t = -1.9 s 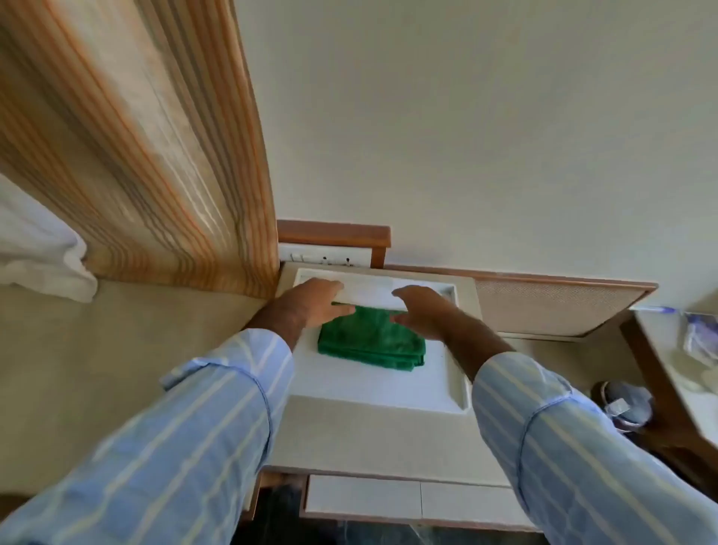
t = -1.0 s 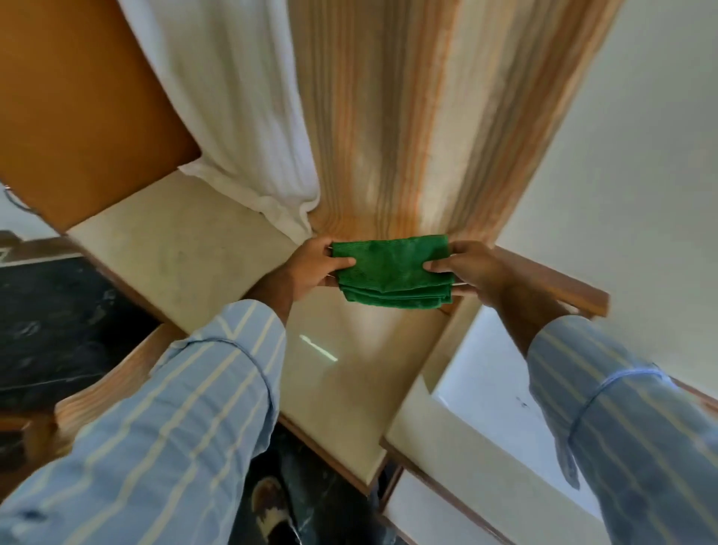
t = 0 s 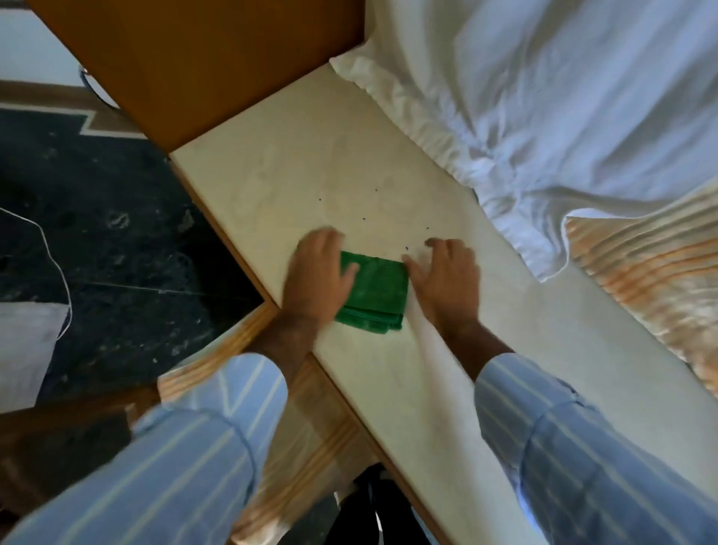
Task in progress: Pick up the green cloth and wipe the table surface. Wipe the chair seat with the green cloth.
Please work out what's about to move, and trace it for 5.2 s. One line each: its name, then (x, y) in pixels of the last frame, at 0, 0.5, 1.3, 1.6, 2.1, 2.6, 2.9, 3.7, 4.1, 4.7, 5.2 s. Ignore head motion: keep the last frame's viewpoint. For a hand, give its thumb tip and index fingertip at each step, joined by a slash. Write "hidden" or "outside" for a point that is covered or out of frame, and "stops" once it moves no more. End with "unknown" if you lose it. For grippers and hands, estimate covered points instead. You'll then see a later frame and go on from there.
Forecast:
folded green cloth: (361, 290) (344, 187) (348, 223) (401, 197) (400, 204) (314, 211) (419, 222) (365, 249) (251, 279) (243, 382) (264, 365)
left hand: (354, 266)/(335, 238) (376, 187)/(348, 165) (374, 233)/(361, 201) (429, 206)/(412, 178) (433, 210)/(408, 185) (345, 208)/(316, 190) (452, 237)/(432, 209) (338, 244)/(325, 241) (208, 280)/(203, 269) (212, 386)/(210, 381) (280, 393)/(271, 358)
right hand: (408, 259)/(430, 251) (462, 253)/(474, 224) (476, 246)/(486, 221) (478, 247)/(487, 222) (478, 247)/(487, 222) (478, 247)/(488, 222) (481, 248)/(489, 223) (400, 245)/(408, 232) (284, 250)/(294, 243) (270, 367)/(277, 355) (317, 369)/(328, 345)

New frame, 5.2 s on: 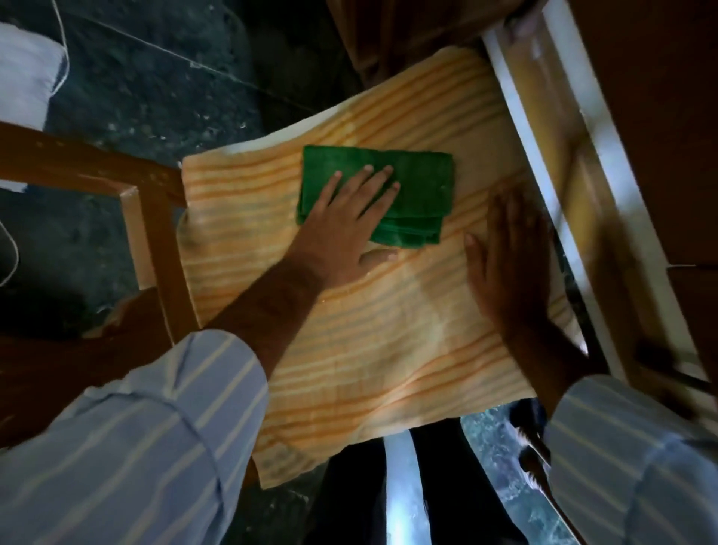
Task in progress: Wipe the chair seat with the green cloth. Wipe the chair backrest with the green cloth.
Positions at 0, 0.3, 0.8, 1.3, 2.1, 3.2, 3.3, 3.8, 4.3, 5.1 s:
folded green cloth: (377, 194) (380, 186) (346, 359) (387, 293) (272, 341) (366, 295) (370, 293) (331, 301) hidden hidden
left hand: (395, 252)/(391, 186) (379, 210)/(400, 162) (342, 377)/(353, 325) (381, 329)/(399, 281) (283, 370)/(280, 321) (382, 314)/(364, 266) (340, 287)/(308, 251) (275, 293)/(250, 292) unknown
right hand: (474, 230)/(503, 193) (474, 229)/(501, 192) (475, 228)/(501, 192) (483, 230)/(501, 191) (483, 228)/(504, 192) (461, 227)/(468, 195) (399, 253)/(400, 226) (363, 259)/(371, 247) outside unknown

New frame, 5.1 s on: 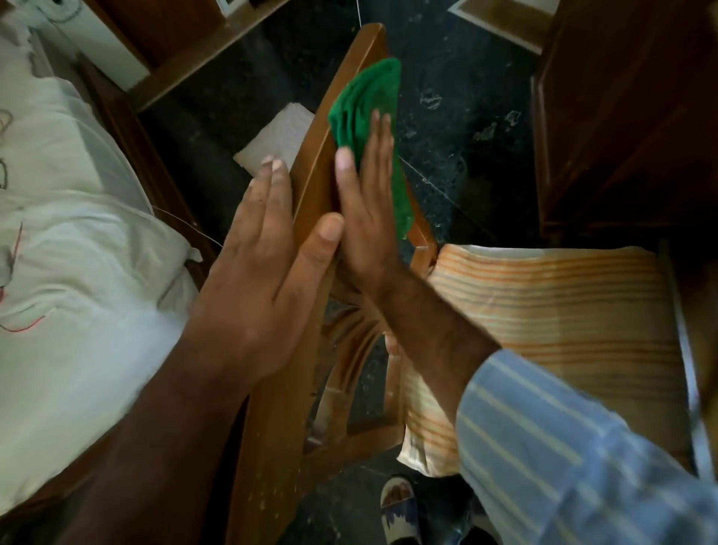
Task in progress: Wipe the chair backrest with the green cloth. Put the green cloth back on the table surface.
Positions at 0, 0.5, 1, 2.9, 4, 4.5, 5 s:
folded green cloth: (370, 140) (363, 185) (394, 185) (342, 239) outside hidden hidden
left hand: (326, 220)/(280, 157) (340, 225)/(308, 160) (343, 221)/(308, 156) (350, 209)/(327, 145) outside unknown
right hand: (344, 153)/(380, 113) (341, 210)/(364, 161) (382, 203)/(401, 183) (369, 241)/(350, 212) outside unknown

